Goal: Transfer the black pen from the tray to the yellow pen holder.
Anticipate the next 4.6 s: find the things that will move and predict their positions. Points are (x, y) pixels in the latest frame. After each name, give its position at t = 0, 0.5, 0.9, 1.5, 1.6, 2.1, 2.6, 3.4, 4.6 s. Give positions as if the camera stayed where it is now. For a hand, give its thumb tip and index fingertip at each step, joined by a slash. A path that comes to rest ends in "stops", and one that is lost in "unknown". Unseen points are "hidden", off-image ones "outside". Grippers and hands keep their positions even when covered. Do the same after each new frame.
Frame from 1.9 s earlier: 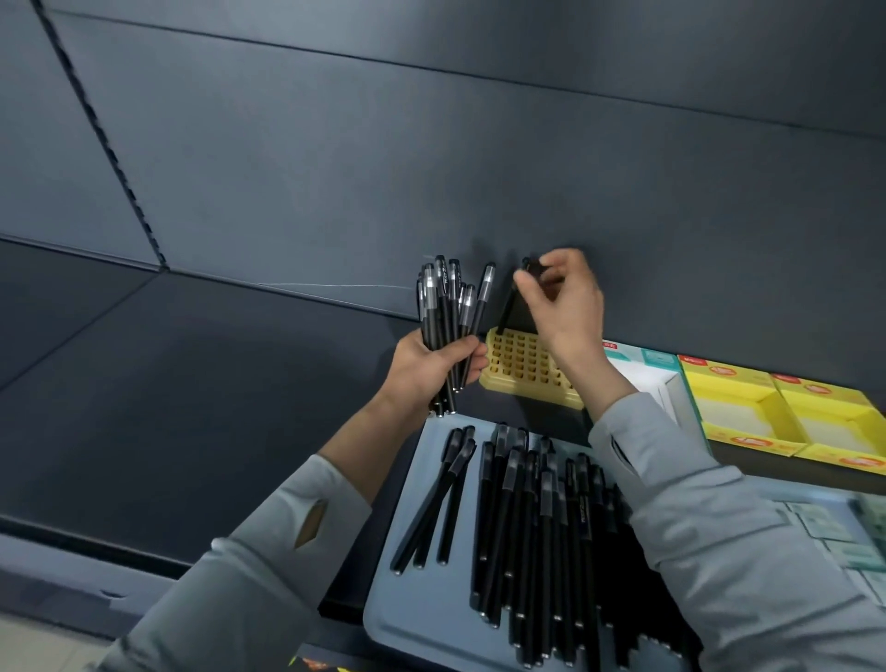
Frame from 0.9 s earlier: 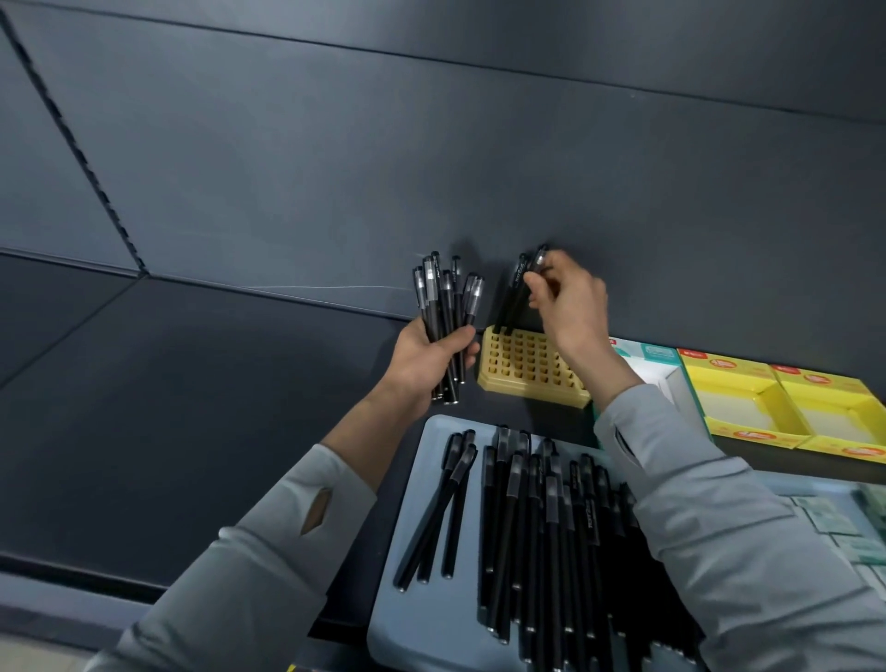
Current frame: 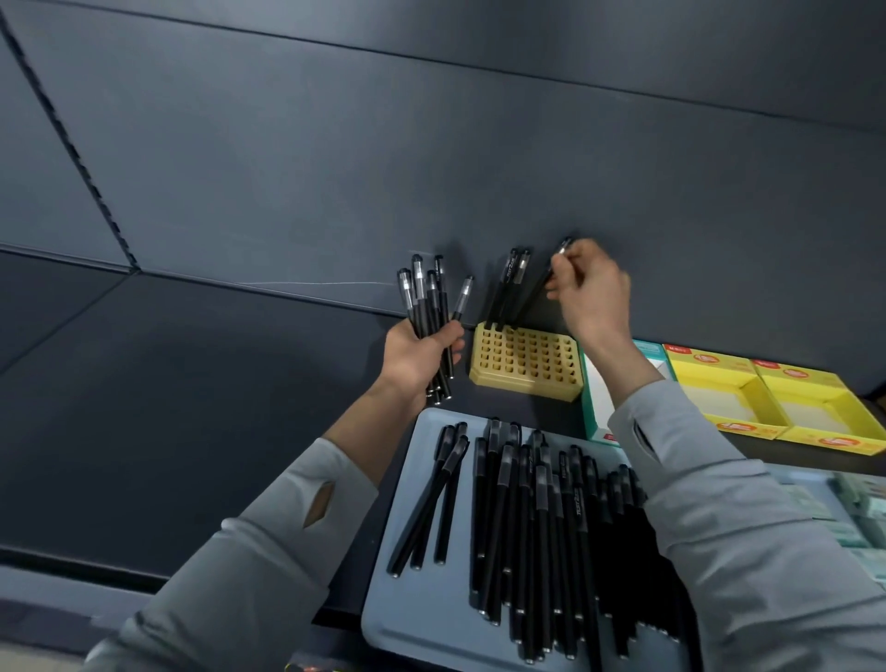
bunch of black pens: (431, 326) (440, 320) (461, 321) (453, 321) (451, 320) (473, 325) (451, 331) (475, 325) (473, 322)
black pen: (541, 281) (522, 294) (523, 293) (525, 292) (525, 292) (525, 292) (525, 292) hidden hidden
black pen: (455, 319) (467, 313) (495, 317) (544, 290) (536, 297) (534, 297) (531, 298) hidden hidden
black pen: hidden hidden hidden (480, 302) (481, 299) (507, 313) (567, 288) hidden hidden
black pen: hidden hidden hidden hidden hidden hidden hidden (498, 327) (559, 300)
left hand: (455, 325)/(452, 325) (465, 323)/(463, 316) (490, 323)/(488, 316) (475, 326)/(476, 317) (477, 325)/(476, 315) (503, 328)/(503, 317) (463, 327)/(466, 324) (507, 323)/(507, 326) (501, 321)/(494, 316)
right hand: (558, 257)/(556, 266) (529, 269)/(536, 270) (500, 295)/(506, 300) (551, 271)/(566, 278) (541, 280)/(555, 286) (511, 285)/(517, 304) (573, 273)/(572, 284) (511, 286)/(517, 298) (575, 273)/(588, 264)

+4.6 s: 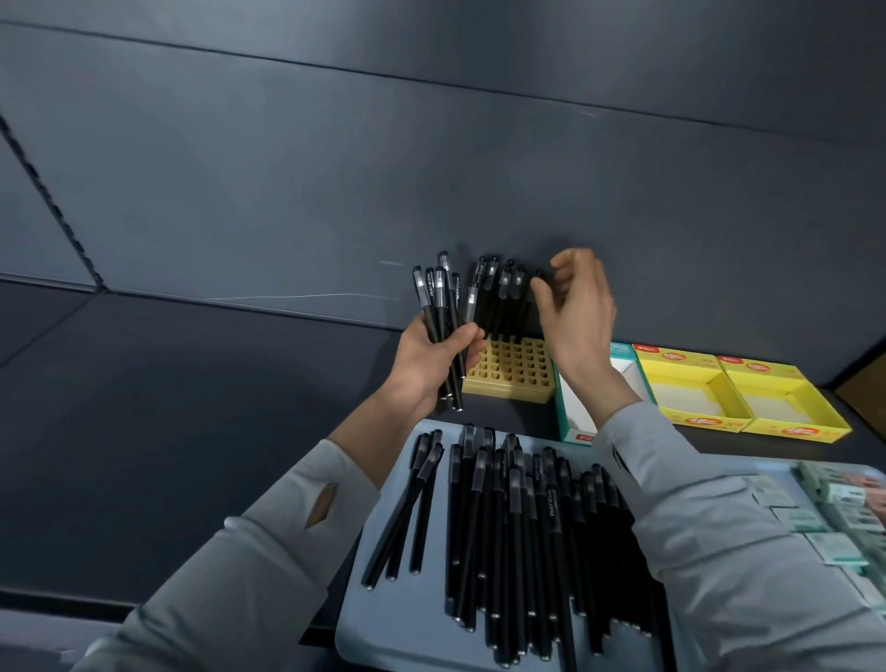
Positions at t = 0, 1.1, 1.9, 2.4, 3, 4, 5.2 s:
bunch of black pens: (444, 330) (445, 333) (466, 339) (442, 342) (446, 339) (391, 342) (399, 329)
black pen: (467, 330) (544, 298) hidden hidden hidden hidden hidden
black pen: hidden hidden (519, 328) (565, 307) hidden (557, 304) hidden
left hand: (471, 327)/(465, 323) (460, 328)/(464, 321) (492, 333)/(500, 330) (453, 327)/(458, 320) (465, 327)/(478, 320) (406, 321)/(414, 321) (409, 319)/(415, 325)
right hand: (541, 279)/(553, 269) (553, 271)/(557, 274) (526, 304)/(530, 309) (576, 291)/(577, 301) (528, 274)/(525, 276) (473, 286)/(479, 304) (506, 260)/(503, 258)

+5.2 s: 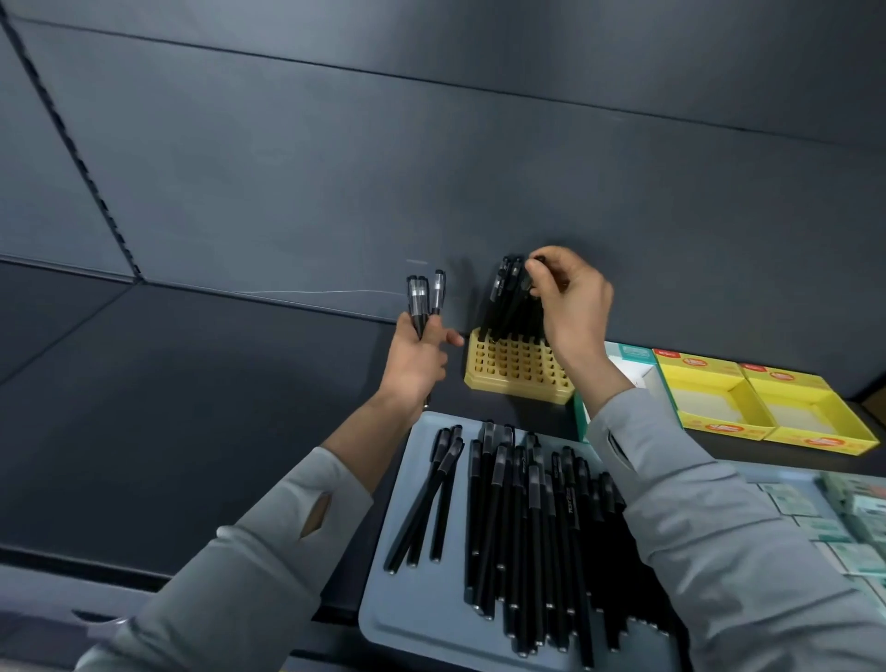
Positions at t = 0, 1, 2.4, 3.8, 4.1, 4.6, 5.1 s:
bunch of black pens: (424, 326) (460, 321) (456, 329) (458, 335) (463, 335) (483, 333) hidden
black pen: hidden hidden (465, 318) (538, 303) (533, 309) hidden hidden
black pen: hidden hidden hidden hidden hidden (486, 328) (582, 302)
left hand: (434, 316)/(439, 322) (471, 309)/(483, 306) (458, 329)/(470, 324) (460, 330)/(476, 316) (466, 329)/(481, 314) (484, 331)/(498, 317) (487, 386)/(498, 360)
right hand: (532, 260)/(528, 259) (569, 267)/(564, 284) (533, 286)/(536, 307) (548, 280)/(546, 294) (544, 289)/(547, 306) (509, 293)/(511, 304) (591, 273)/(593, 285)

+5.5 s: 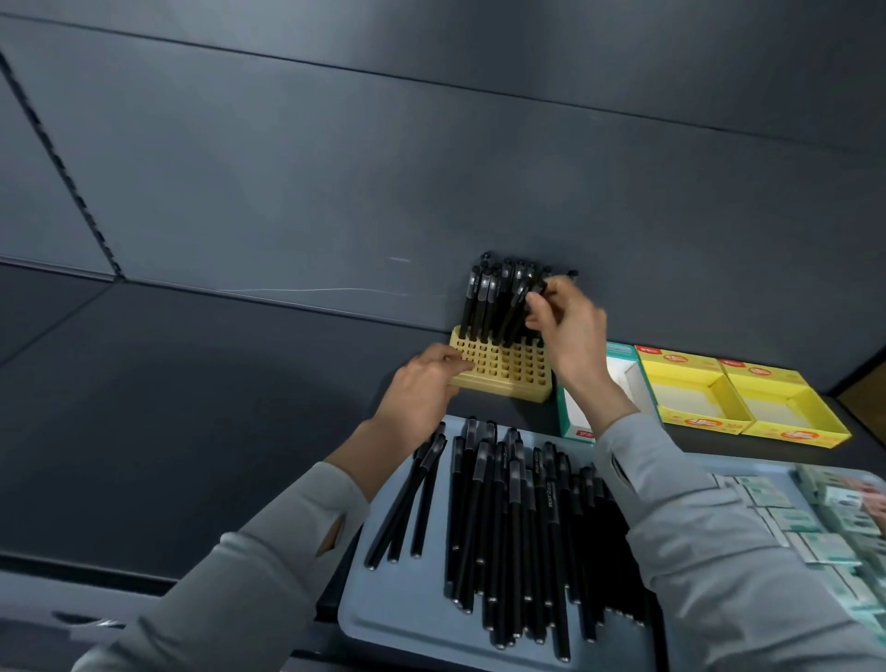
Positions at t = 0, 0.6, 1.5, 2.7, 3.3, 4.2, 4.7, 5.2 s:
bunch of black pens: (408, 499) (408, 499) (447, 458) (454, 356) (454, 343) (443, 333) (442, 335) (464, 338)
black pen: hidden hidden hidden (577, 320) (532, 307) hidden hidden hidden
black pen: hidden hidden hidden hidden (480, 347) (562, 302) (536, 311) hidden
black pen: hidden hidden hidden hidden hidden hidden (465, 333) (494, 336)
left hand: (451, 384)/(472, 357) (437, 407)/(427, 371) (421, 471)/(428, 435) (468, 359)/(465, 372) (473, 353)/(475, 350) (457, 339)/(462, 333) (460, 342)/(465, 332) (485, 342)/(491, 338)
right hand: (531, 292)/(537, 297) (524, 352)/(533, 343) (495, 453)/(514, 434) (591, 308)/(599, 308) (526, 307)/(530, 305) (568, 291)/(575, 299) (540, 310)/(546, 312) (494, 316)/(498, 328)

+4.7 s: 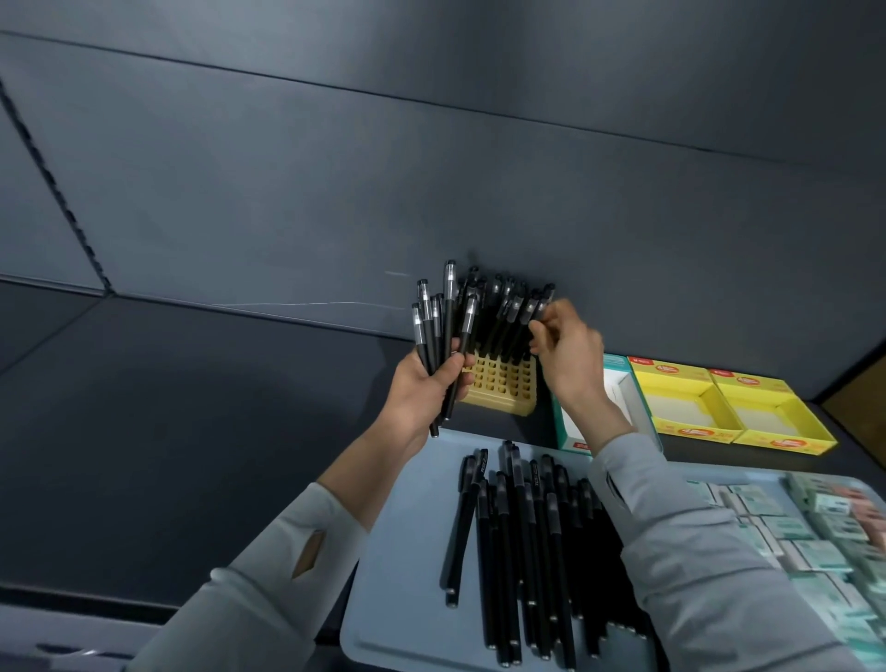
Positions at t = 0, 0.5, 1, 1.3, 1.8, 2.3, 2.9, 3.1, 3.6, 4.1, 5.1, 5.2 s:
bunch of black pens: (440, 349) (462, 352) (436, 354) (434, 361) (444, 364) (434, 365) (432, 374) (386, 372) (391, 367) (402, 369) stops
black pen: (462, 346) (492, 350) (554, 326) (544, 326) (549, 327) (545, 329) hidden hidden hidden hidden hidden hidden
black pen: hidden hidden hidden hidden (466, 343) (453, 340) (463, 349) (488, 325) (460, 316) (463, 325) hidden hidden
black pen: hidden hidden hidden hidden hidden hidden hidden hidden (411, 352) (423, 353) (483, 321) (475, 327)
left hand: (458, 356)/(463, 345) (483, 356)/(488, 352) (445, 331)/(460, 346) (450, 345)/(457, 355) (459, 359)/(462, 355) (446, 358)/(448, 353) (451, 363)/(456, 359) (397, 357)/(399, 350) (411, 361)/(407, 356) (423, 364)/(420, 360) (414, 353)/(419, 349) (418, 353)/(424, 350)
right hand: (535, 323)/(542, 325) (491, 330)/(495, 342) (567, 312)/(566, 328) (558, 309)/(558, 324) (564, 314)/(560, 323) (553, 322)/(547, 329) (460, 327)/(466, 330) (497, 308)/(497, 314) (467, 299)/(467, 307) (464, 314)/(464, 325) (483, 311)/(492, 328) (477, 314)/(485, 332)

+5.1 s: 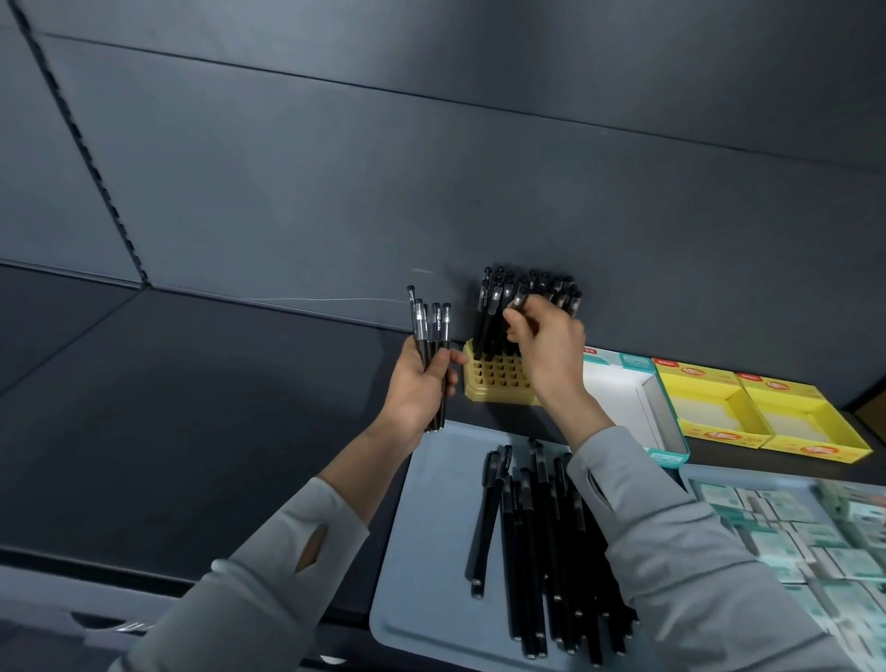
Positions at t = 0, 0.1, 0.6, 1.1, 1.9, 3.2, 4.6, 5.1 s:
bunch of black pens: (431, 360) (432, 360) (450, 361) (433, 361) (451, 360) (443, 364) (458, 375) (478, 377)
black pen: (444, 353) (449, 352) (473, 358) (541, 322) hidden hidden hidden hidden
black pen: hidden hidden hidden hidden (475, 350) (535, 326) hidden hidden
black pen: hidden hidden hidden hidden hidden hidden (486, 334) (515, 334)
left hand: (440, 349)/(445, 345) (444, 349)/(451, 346) (469, 349)/(480, 346) (448, 346)/(456, 347) (470, 348)/(481, 345) (454, 350)/(457, 353) (470, 358)/(483, 354) (495, 357)/(507, 357)
right hand: (509, 309)/(517, 326) (503, 312)/(510, 330) (476, 328)/(481, 338) (555, 306)/(549, 318) (510, 312)/(511, 334) (534, 315)/(536, 330) (545, 316)/(542, 318) (529, 316)/(531, 326)

